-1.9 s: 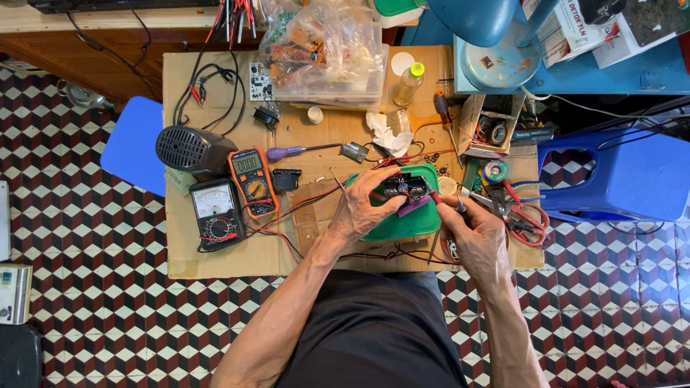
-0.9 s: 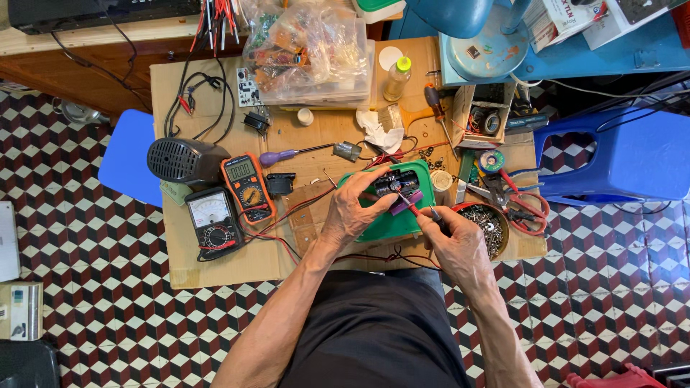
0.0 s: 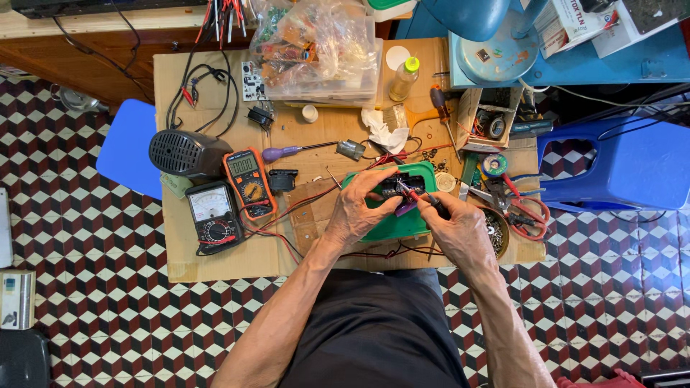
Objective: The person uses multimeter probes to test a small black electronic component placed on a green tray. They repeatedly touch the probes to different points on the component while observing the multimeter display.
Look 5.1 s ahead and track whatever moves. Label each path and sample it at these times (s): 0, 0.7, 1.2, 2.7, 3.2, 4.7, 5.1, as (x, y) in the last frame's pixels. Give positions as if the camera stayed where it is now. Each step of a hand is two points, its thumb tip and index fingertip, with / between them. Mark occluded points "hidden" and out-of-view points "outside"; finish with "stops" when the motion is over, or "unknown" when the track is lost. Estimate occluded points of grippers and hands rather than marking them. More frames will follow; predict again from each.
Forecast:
red multimeter probe: (417, 199) (421, 198) (420, 197) (395, 235) (349, 203) (362, 199) (361, 200)
black multimeter probe: (433, 202) (430, 200) (424, 204) (412, 237) (496, 235) (450, 199) (443, 212)
left hand: (399, 201)/(396, 167) (399, 204)/(399, 169) (396, 207)/(395, 173) (392, 235)/(400, 212) (374, 203)/(369, 186) (387, 195)/(383, 188) (387, 194)/(382, 188)
right hand: (422, 204)/(420, 201) (422, 206)/(424, 193) (431, 211)/(428, 194) (394, 235)/(397, 239) (507, 209)/(498, 188) (432, 192)/(437, 185) (423, 205)/(428, 200)

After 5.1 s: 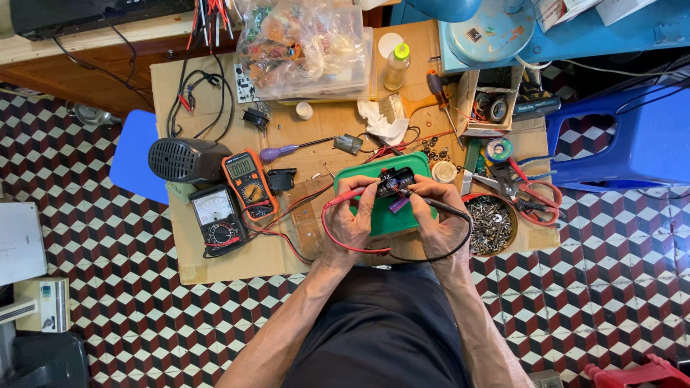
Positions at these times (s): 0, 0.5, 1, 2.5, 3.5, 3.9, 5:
red multimeter probe: (349, 195) (348, 194) (351, 194) (351, 197) (362, 208) (299, 251) (300, 259)
black multimeter probe: (436, 204) (435, 203) (436, 202) (439, 198) (440, 196) (446, 234) (412, 257)
small black electronic component with purple strip: (396, 183) (396, 183) (396, 183) (396, 183) (392, 186) (367, 222) (403, 194)
green plastic tray: (384, 194) (384, 194) (384, 194) (384, 194) (384, 194) (384, 194) (391, 208)
left hand: (375, 188)/(371, 182) (374, 185)/(370, 180) (377, 186)/(374, 177) (377, 188)/(374, 180) (390, 204)/(376, 171) (313, 222)/(315, 215) (315, 253)/(309, 245)
right hand: (414, 198)/(419, 192) (415, 197)/(419, 190) (414, 196)/(419, 189) (419, 191)/(423, 181) (422, 192)/(421, 180) (436, 211)/(419, 224) (405, 224)/(392, 228)

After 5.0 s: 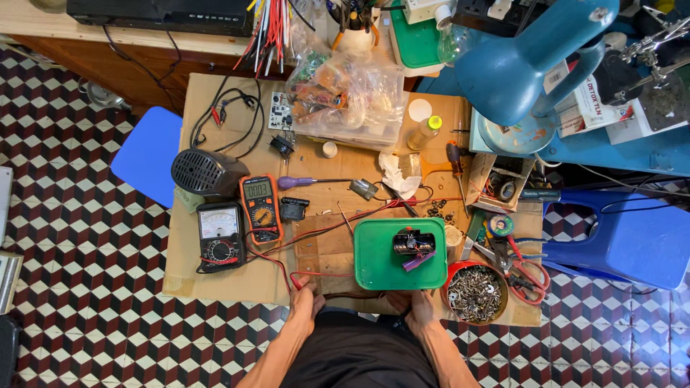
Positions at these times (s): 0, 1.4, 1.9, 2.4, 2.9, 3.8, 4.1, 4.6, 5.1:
red multimeter probe: (296, 283) (305, 240) (286, 258) (361, 215) (372, 221) (398, 215) (395, 214) stops
black multimeter probe: (410, 305) (405, 277) (435, 287) (483, 253) (484, 223) (463, 220) stops
small black electronic component with purple strip: (414, 245) (429, 203) (437, 198) stops
green plastic tray: (400, 254) (413, 213) (423, 208) stops
brown wooden board: (364, 260) (373, 213) (379, 213) stops
left hand: (314, 281)/(308, 271) (322, 238)/(313, 227) (300, 243)/(291, 230) (386, 202)/(383, 184) (402, 207)/(405, 200) (418, 203)/(410, 185) (419, 206)/(412, 195) stops
right hand: (409, 272)/(394, 273) (412, 249)/(401, 247) (432, 278)/(434, 280) (474, 250)/(480, 240) (471, 218)/(474, 210) (445, 218)/(451, 208) stops

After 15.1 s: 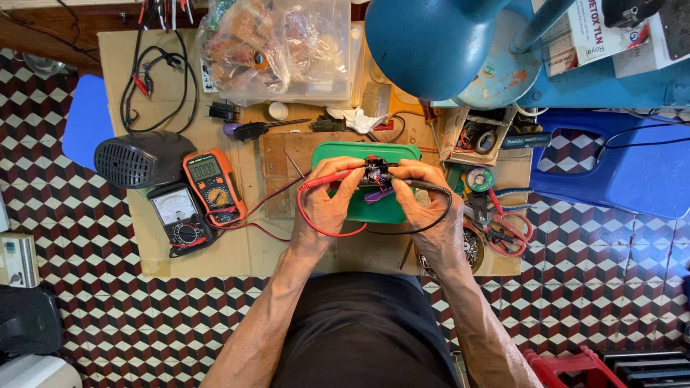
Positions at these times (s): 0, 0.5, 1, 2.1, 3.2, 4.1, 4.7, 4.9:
black multimeter probe: (422, 185) (418, 182) (420, 184) (435, 191) (422, 196) (423, 197) (431, 195) (428, 190)
right hand: (396, 185)/(397, 172) (396, 182)/(396, 170) (396, 184)/(397, 172) (410, 186)/(411, 173) (396, 190)/(398, 177) (398, 192)/(400, 178) (404, 184)/(406, 175) (403, 181)/(403, 172)

